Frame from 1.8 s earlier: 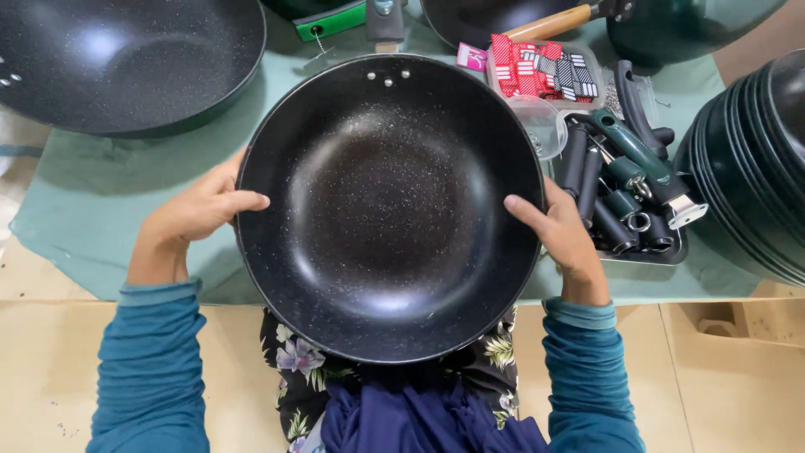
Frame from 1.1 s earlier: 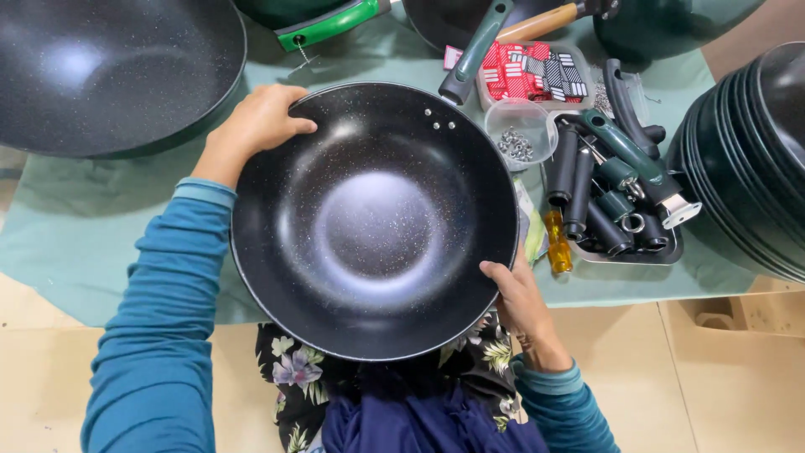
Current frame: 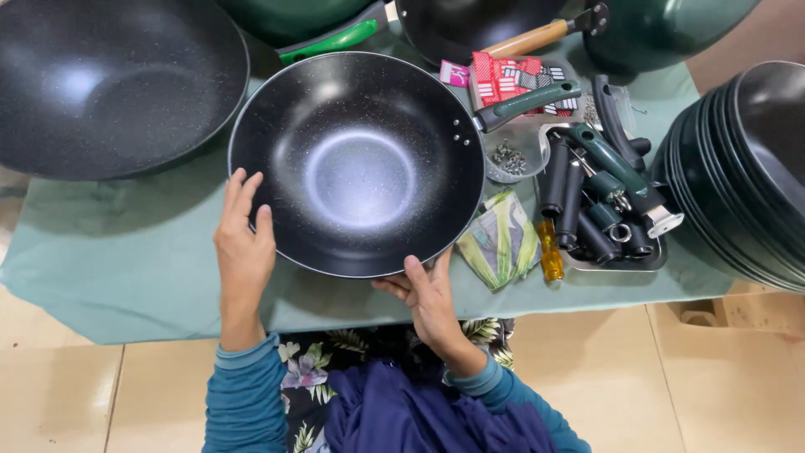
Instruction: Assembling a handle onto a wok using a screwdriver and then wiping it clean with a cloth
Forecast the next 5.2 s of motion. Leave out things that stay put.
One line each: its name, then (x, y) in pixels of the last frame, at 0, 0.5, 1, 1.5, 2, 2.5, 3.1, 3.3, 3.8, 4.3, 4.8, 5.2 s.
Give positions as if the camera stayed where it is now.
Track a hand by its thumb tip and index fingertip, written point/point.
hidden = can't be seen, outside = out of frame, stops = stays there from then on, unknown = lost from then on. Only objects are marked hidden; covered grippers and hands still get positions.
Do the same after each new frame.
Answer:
black and white striped hang tag: hidden hidden hidden hidden hidden hidden hidden hidden hidden hidden (581, 49) (557, 120)
small metal ball chain: hidden hidden hidden hidden hidden hidden hidden hidden hidden hidden (637, 56) (600, 126)
left hand: (263, 210)/(259, 175) (243, 191)/(257, 165) (251, 193)/(258, 162) (243, 194)/(246, 162) (254, 194)/(249, 163) (381, 172)/(387, 145) (540, 97)/(551, 100) (541, 96)/(550, 97) (555, 114)/(559, 102) (550, 96)/(544, 107) (575, 48)/(556, 60) (564, 103)/(541, 116)
right hand: (412, 258)/(440, 228) (451, 246)/(462, 215) (449, 228)/(470, 192) (453, 234)/(449, 241) (427, 251)/(427, 262) (464, 274)/(451, 269) (651, 105)/(630, 101) (645, 100)/(625, 94) (611, 108)/(587, 104) (605, 102)/(599, 103) (657, 35)/(658, 36) (624, 114)/(627, 114)

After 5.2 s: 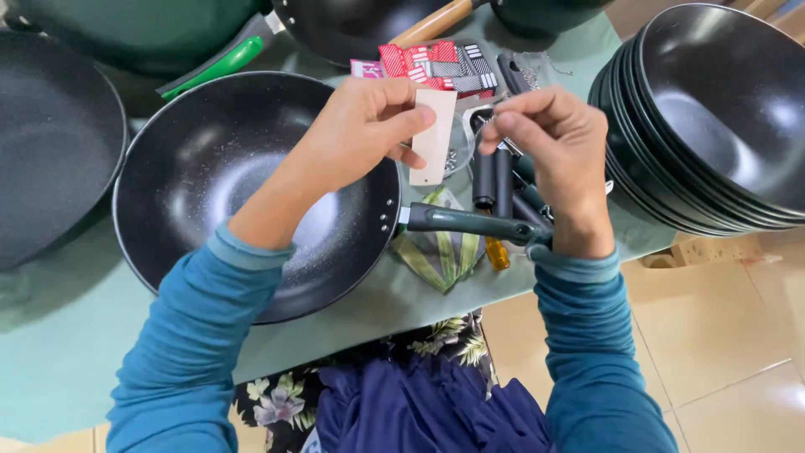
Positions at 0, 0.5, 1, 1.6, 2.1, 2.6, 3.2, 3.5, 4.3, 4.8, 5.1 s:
black and white striped hang tag: (431, 136) (368, 241) (373, 343) (395, 352) (380, 351) (386, 350) (407, 336) (412, 334) stops
small metal ball chain: (478, 133) (435, 239) (394, 338) hidden hidden hidden (416, 305) (418, 300) (423, 300) (417, 310) (414, 310)
left hand: (434, 116)/(413, 135) (341, 236)/(352, 221) (393, 321)/(409, 299) (403, 338)/(409, 290) (386, 336)/(392, 300) (392, 335)/(396, 312) (409, 317)/(412, 297) (415, 317)/(412, 290) (416, 313)/(416, 297) (411, 309)/(415, 295) (409, 308)/(412, 293)
right hand: (498, 117)/(502, 116) (406, 269)/(406, 255) (401, 335)/(397, 334) (499, 223)/(497, 216) (501, 227)/(499, 213) (484, 272)/(489, 263) (427, 305)/(424, 302) (425, 310)/(424, 290) (427, 310)/(448, 265) (418, 319)/(445, 278) (415, 315)/(439, 282)

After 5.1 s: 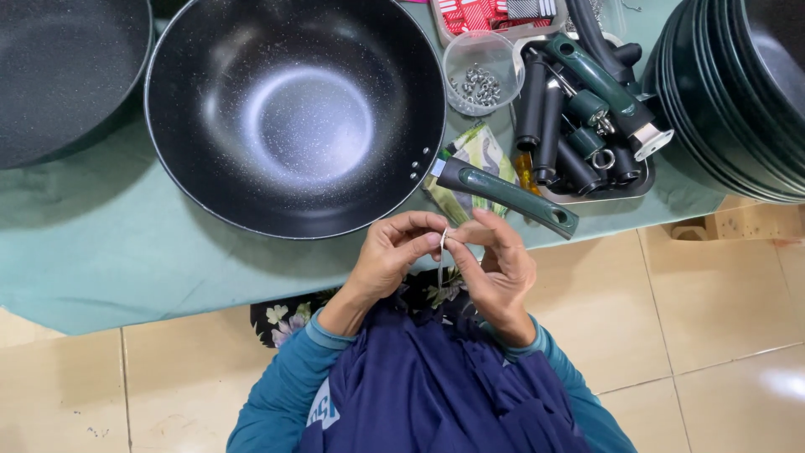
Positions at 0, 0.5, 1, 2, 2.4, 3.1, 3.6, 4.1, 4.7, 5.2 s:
black and white striped hang tag: (441, 262) (442, 261) (474, 252) (512, 239) (520, 231) (514, 240) (526, 243) (527, 243) hidden hidden
small metal ball chain: (444, 239) (452, 234) (487, 239) (525, 240) (528, 235) (529, 225) hidden hidden hidden hidden
left hand: (438, 238)/(442, 225) (449, 239)/(452, 232) (480, 233)/(481, 236) (523, 229)/(521, 227) (520, 225)/(518, 225) (534, 230)/(536, 229) (551, 233)/(558, 224) (554, 233)/(560, 227) (553, 231)/(556, 225) (552, 228)/(554, 222)
right hand: (446, 243)/(478, 209) (458, 237)/(495, 196) (489, 243)/(495, 225) (527, 248)/(528, 232) (537, 231)/(543, 221) (536, 226)/(542, 224) (538, 227)/(543, 213) (543, 233)/(552, 210) (537, 229)/(563, 203) (539, 226)/(567, 202)

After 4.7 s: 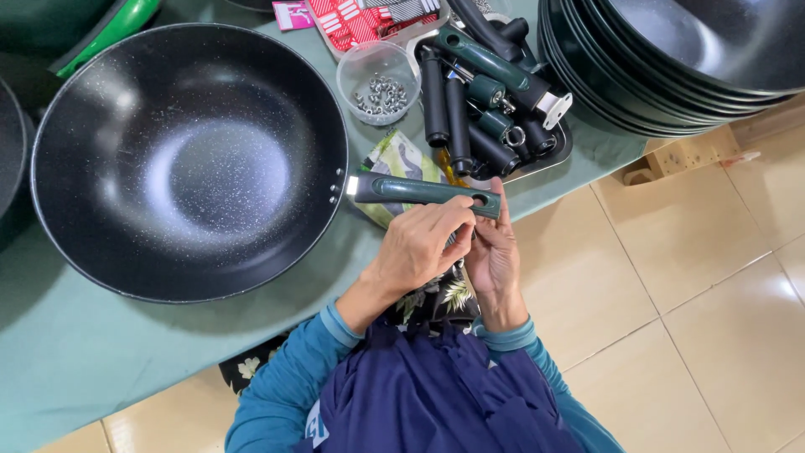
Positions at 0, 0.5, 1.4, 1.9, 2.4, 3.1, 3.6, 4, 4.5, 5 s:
small metal ball chain: hidden hidden hidden hidden (502, 216) hidden hidden hidden hidden (482, 206)
left hand: (472, 225)/(472, 219) (470, 222)/(470, 217) (466, 220)/(471, 217) (471, 224)/(476, 225) (469, 229)/(472, 229) (463, 229)/(464, 229) (465, 224)/(465, 225) (482, 225)/(478, 221) (478, 219)/(485, 212) (470, 211)/(482, 193)
right hand: (476, 219)/(496, 186) (476, 216)/(498, 184) (476, 218)/(485, 182) (471, 214)/(484, 202) (511, 221)/(526, 201) (478, 201)/(479, 196) (477, 201)/(484, 199) (483, 203)/(485, 203) (483, 206)/(486, 202) (485, 211)/(486, 194)

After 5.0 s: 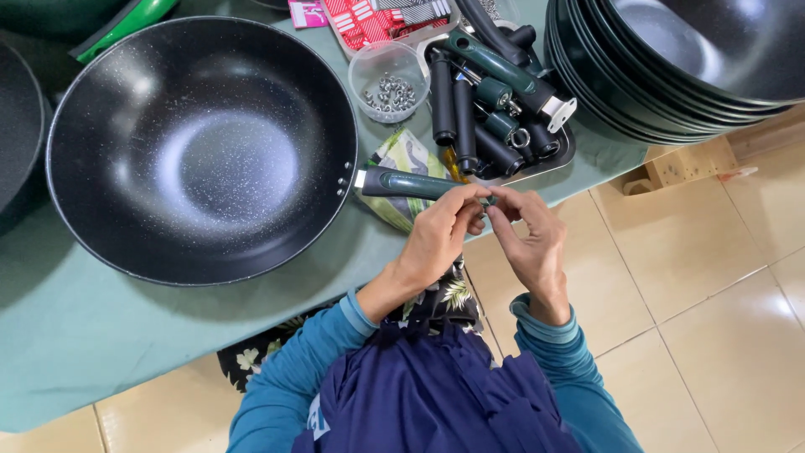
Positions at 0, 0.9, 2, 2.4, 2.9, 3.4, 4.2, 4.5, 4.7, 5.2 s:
left hand: (475, 207)/(488, 189) (475, 207)/(478, 197) (474, 214)/(472, 209) (471, 213)/(471, 209) (467, 212)/(467, 208) (467, 213)/(467, 207) (467, 213)/(466, 213) (466, 210)/(465, 210) (467, 210)/(465, 210) (469, 204)/(468, 196)
right hand: (491, 206)/(492, 189) (488, 202)/(484, 200) (488, 212)/(487, 200) (488, 205)/(486, 197) (485, 202)/(483, 196) (483, 205)/(482, 196) (477, 207)/(479, 202) stops

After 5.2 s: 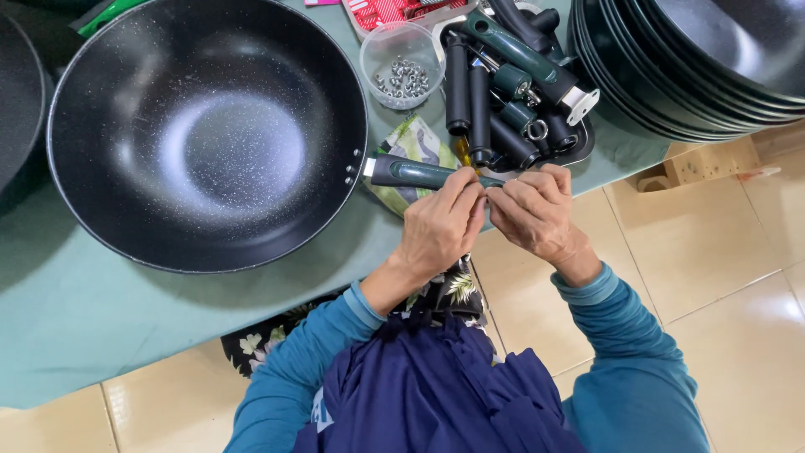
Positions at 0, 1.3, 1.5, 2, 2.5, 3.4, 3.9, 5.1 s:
right hand: (490, 196)/(490, 196) (495, 195)/(495, 188) stops

